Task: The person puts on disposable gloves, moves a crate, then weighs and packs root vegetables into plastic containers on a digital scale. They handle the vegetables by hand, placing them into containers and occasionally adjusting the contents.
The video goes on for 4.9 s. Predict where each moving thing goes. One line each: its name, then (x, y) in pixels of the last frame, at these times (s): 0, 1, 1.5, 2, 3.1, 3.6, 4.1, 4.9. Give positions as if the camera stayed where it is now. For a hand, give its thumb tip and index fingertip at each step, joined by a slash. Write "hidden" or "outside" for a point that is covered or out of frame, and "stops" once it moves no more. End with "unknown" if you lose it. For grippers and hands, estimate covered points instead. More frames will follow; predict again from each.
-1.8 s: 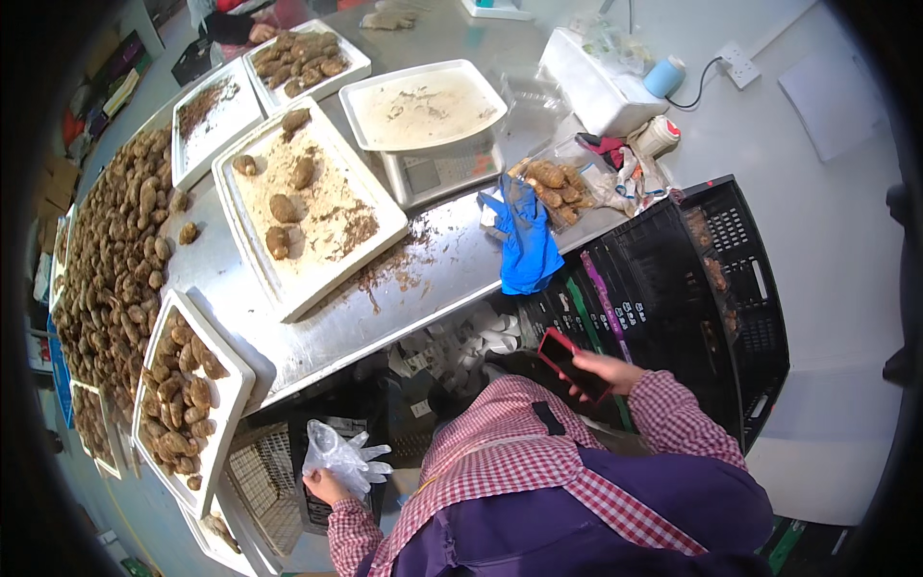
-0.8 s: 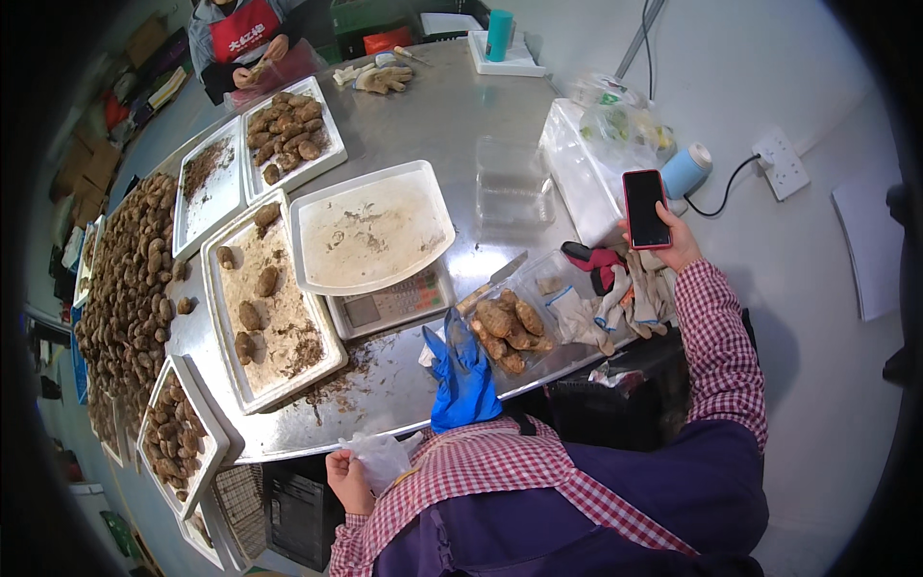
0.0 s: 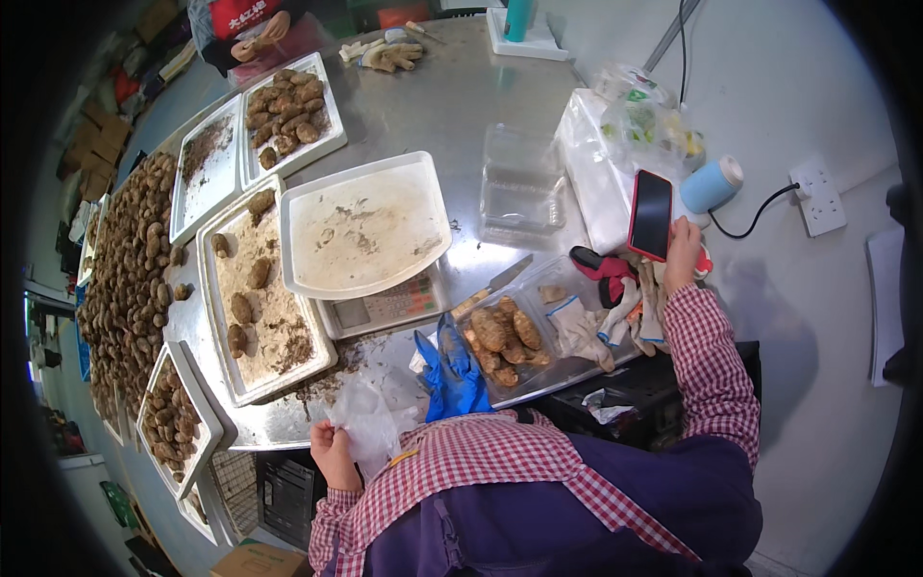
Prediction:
clear disposable glove: (372, 418) (348, 403) (339, 425) (357, 403) (358, 393) (373, 373) hidden hidden
clear disposable glove: hidden hidden hidden hidden (329, 455) (338, 444) (334, 441) (363, 452)
left hand: (340, 430)/(333, 424) (327, 419)/(313, 408) (310, 429)/(300, 420) (373, 464)/(358, 473) (395, 438)/(387, 437) (408, 429)/(399, 429) (413, 427)/(401, 418) (439, 451)/(434, 434)
right hand: (682, 218)/(674, 221) (509, 275)/(505, 251) (347, 359)/(356, 367) (401, 397)/(408, 406) (369, 402)/(353, 369) (354, 339)/(354, 313) (393, 321)/(377, 293) (449, 317)/(414, 292)

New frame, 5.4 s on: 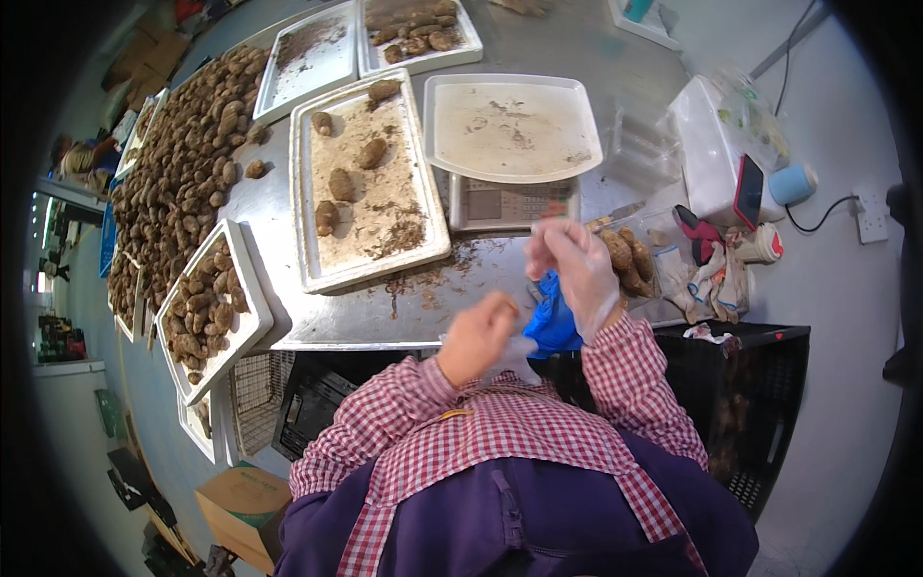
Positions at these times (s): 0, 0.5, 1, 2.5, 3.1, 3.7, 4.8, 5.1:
clear disposable glove: (511, 358) (475, 326) (449, 356) (324, 468) outside (372, 576) hidden hidden
left hand: (510, 318)/(510, 317) (444, 288)/(445, 290) (415, 344)/(419, 346) (320, 476)/(316, 455) outside/(355, 570) outside/(361, 571) outside outside
right hand: (554, 230)/(539, 232) (509, 319)/(509, 310) (482, 321)/(485, 319) (362, 468)/(362, 463) (384, 564)/(382, 561) (372, 566)/(370, 560) outside outside

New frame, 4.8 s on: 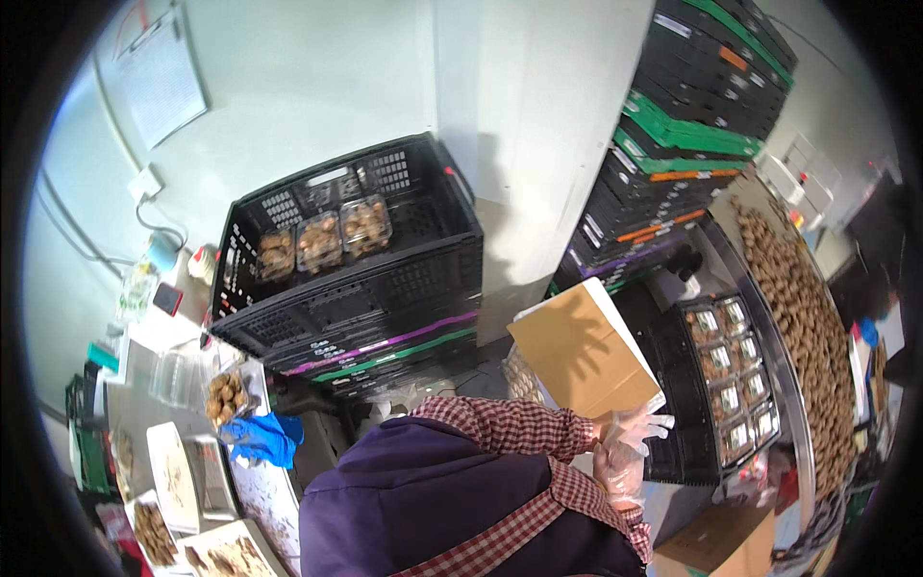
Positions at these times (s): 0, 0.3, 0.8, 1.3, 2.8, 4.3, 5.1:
empty black plastic crate: hidden hidden hidden hidden hidden outside (767, 576)
left hand: (641, 406)/(671, 404) (650, 352)/(662, 352) (665, 394)/(662, 404) (675, 398)/(674, 402) (692, 325)/(683, 317) (725, 380)/(712, 372) (722, 424)/(719, 415)
right hand: (599, 446)/(603, 453) (591, 425)/(596, 423) (595, 424)/(597, 425) (676, 454)/(681, 449) (736, 487)/(734, 496) outside outside

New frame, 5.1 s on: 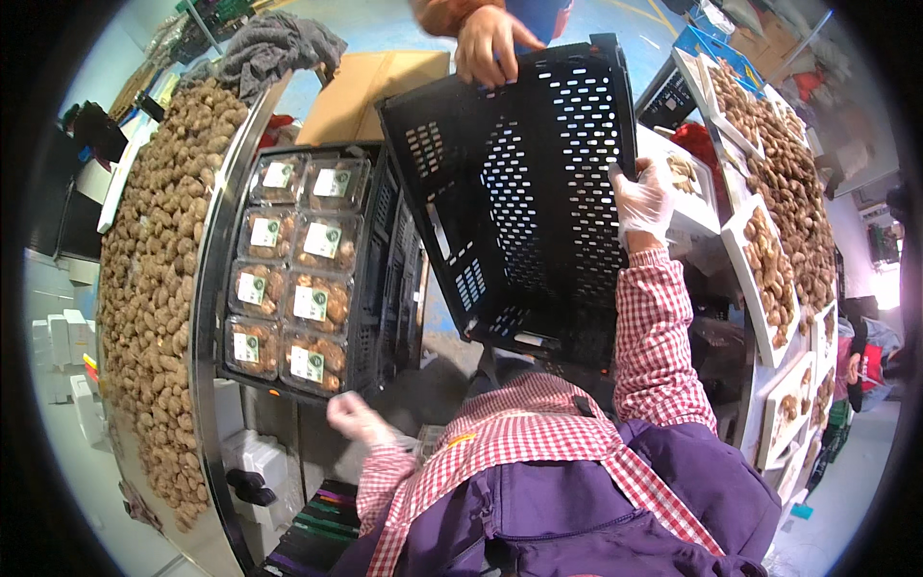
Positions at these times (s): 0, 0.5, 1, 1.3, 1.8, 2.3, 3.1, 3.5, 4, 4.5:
empty black plastic crate: (516, 209) (518, 361) (642, 353) (660, 382) (637, 425) (697, 415) (702, 394) (720, 390) (712, 383) (661, 352)
left hand: (351, 396)/(346, 400) (521, 386)/(533, 386) (484, 370)/(477, 352) (466, 379)/(457, 362) (470, 453)/(461, 435) (550, 394)/(551, 376) (574, 337)/(577, 331) (586, 352)/(587, 337) (575, 359)/(577, 337) (577, 357)/(577, 335)
right hand: (615, 165)/(635, 164) (635, 277)/(653, 270) (716, 291)/(728, 270) (715, 333)/(715, 321) (659, 433)/(656, 428) (670, 448)/(665, 446) (691, 428)/(678, 429) (697, 418)/(686, 418) (695, 418)/(680, 427) (696, 368)/(705, 341)

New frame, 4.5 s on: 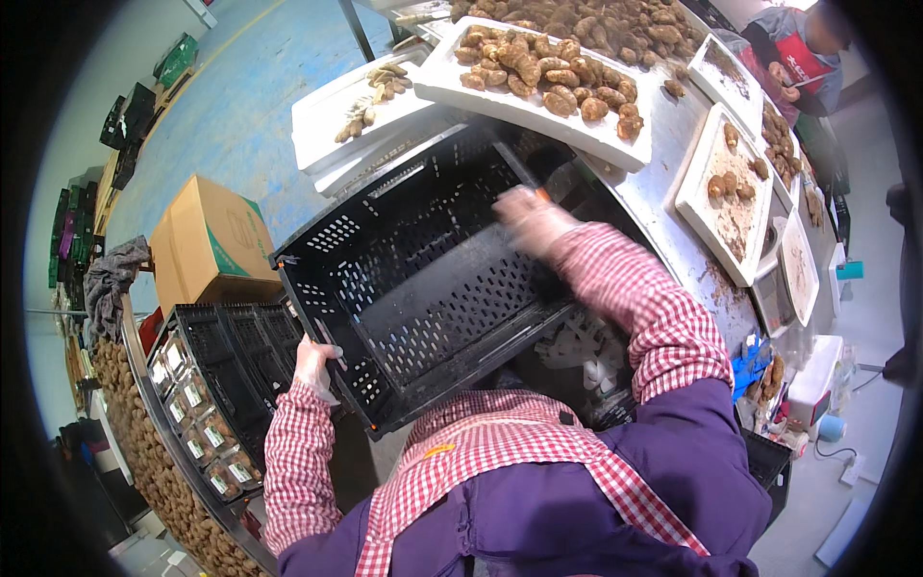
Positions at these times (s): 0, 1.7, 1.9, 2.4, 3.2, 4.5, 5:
empty black plastic crate: (433, 274) (460, 268) (508, 264) (522, 257) (517, 252) (638, 277) (660, 293)
white label scrap: hidden hidden hidden (560, 226) (556, 212) (641, 246) (664, 261)
left hand: (339, 349)/(332, 329) (348, 362)/(340, 354) (337, 366)/(326, 351) (332, 361)/(319, 347) (330, 366)/(321, 353) (356, 388)/(343, 372) (340, 387)/(331, 371)
right hand: (518, 247)/(503, 211) (623, 262)/(615, 262) (530, 347)/(520, 348) (425, 302)/(412, 296) (430, 313)/(416, 302) (568, 287)/(552, 297) (560, 286)/(546, 289)

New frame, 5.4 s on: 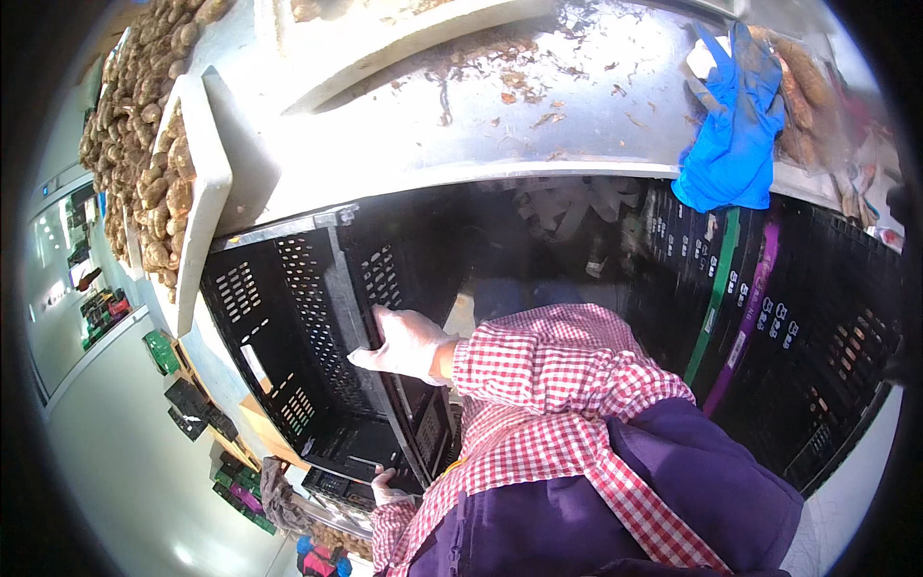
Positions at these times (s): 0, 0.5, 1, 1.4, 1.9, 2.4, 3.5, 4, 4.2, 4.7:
empty black plastic crate: (332, 346) (336, 346) (336, 357) (255, 282) stops
blue rubber glove: (736, 133) (736, 133) (736, 133) (736, 133) (736, 133) (736, 133) (736, 133) (736, 133) (736, 133) (762, 193)
white label scrap: (343, 215) (334, 214) (331, 210) (391, 326) (417, 258) (635, 188) (669, 85) (825, 198) (850, 216) hidden
left hand: (391, 474)/(380, 464) (385, 471)/(386, 464) (368, 460)/(383, 459) (283, 381)/(278, 377) (333, 242)/(331, 227) (400, 190)/(403, 176) (438, 134)/(438, 125) (535, 171)/(532, 165) (626, 163)/(616, 155) (693, 100)/(712, 79)
right hand: (358, 355)/(380, 328) (419, 363)/(451, 357) (805, 380)/(792, 351) unknown

